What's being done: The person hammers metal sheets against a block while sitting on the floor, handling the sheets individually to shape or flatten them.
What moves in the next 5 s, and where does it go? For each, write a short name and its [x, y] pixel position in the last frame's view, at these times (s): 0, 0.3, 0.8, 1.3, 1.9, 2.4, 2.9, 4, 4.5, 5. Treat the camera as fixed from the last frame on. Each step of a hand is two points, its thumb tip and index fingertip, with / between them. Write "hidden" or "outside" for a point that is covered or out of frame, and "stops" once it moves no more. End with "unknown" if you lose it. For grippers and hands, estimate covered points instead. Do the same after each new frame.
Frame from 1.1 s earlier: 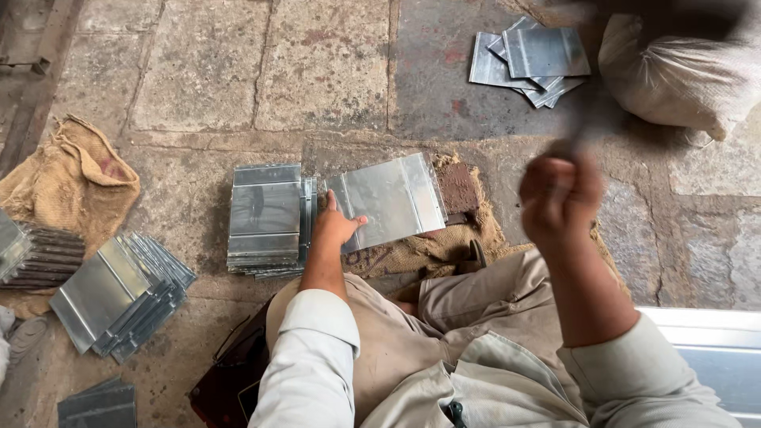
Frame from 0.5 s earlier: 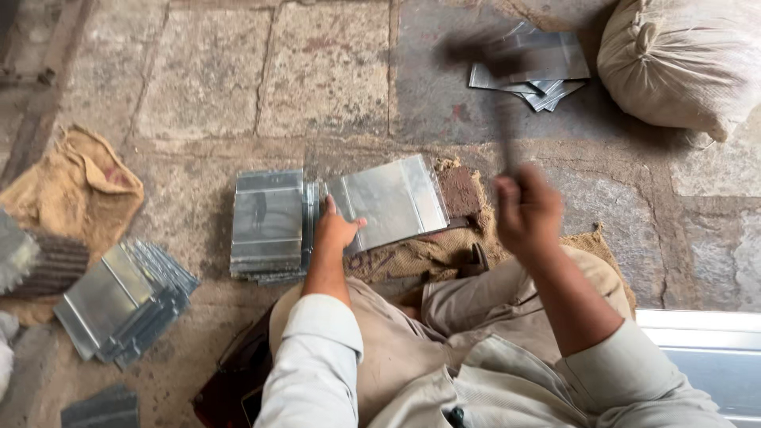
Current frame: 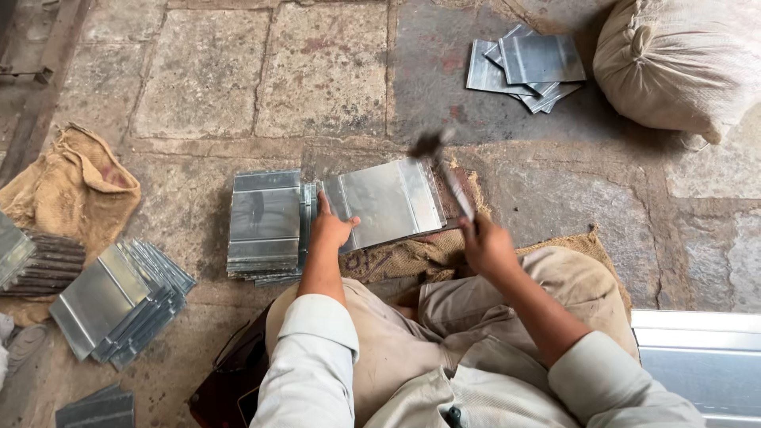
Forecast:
metal hammer: [445, 170] [663, 121] [455, 138] [424, 202] [448, 192] [607, 162] [492, 97] [435, 202] [493, 200] [569, 133]
left hand: [359, 221]/[315, 190] [366, 226]/[323, 192] [365, 221]/[325, 190] [365, 220]/[324, 187] [363, 221]/[326, 190] [361, 220]/[325, 192] [363, 220]/[326, 189] [368, 225]/[326, 191] stops
right hand: [465, 220]/[470, 225] [581, 166]/[567, 155] [468, 180]/[473, 191] [440, 206]/[446, 211] [457, 212]/[453, 208] [545, 209]/[513, 186] [508, 167]/[488, 167] [456, 224]/[457, 224] [479, 222]/[472, 217] [526, 202]/[509, 184]

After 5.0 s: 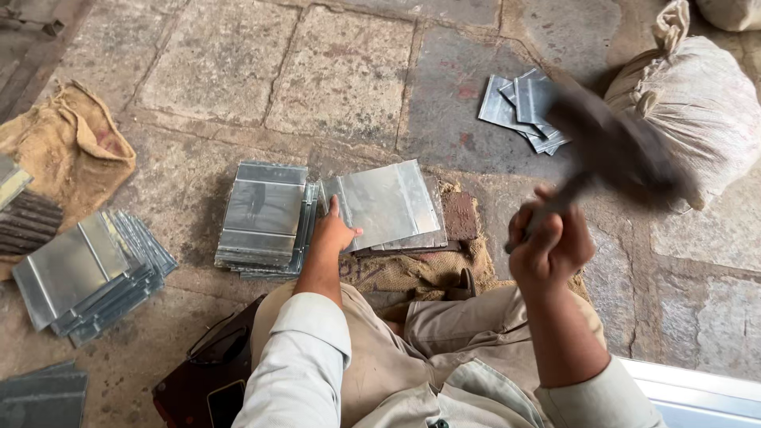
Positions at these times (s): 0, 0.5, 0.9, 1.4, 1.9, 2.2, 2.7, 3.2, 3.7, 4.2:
metal hammer: [589, 172] [482, 160] [437, 226] [574, 212] [488, 170] [439, 233] [434, 241] [465, 211] [439, 220] [453, 195]
right hand: [538, 229]/[522, 210] [499, 213]/[490, 222] [455, 248]/[456, 255] [529, 249]/[507, 235] [495, 231]/[486, 227] [454, 259]/[453, 260] [451, 266]/[454, 269] [465, 238]/[464, 237] [455, 239]/[460, 244] [463, 219]/[464, 229]

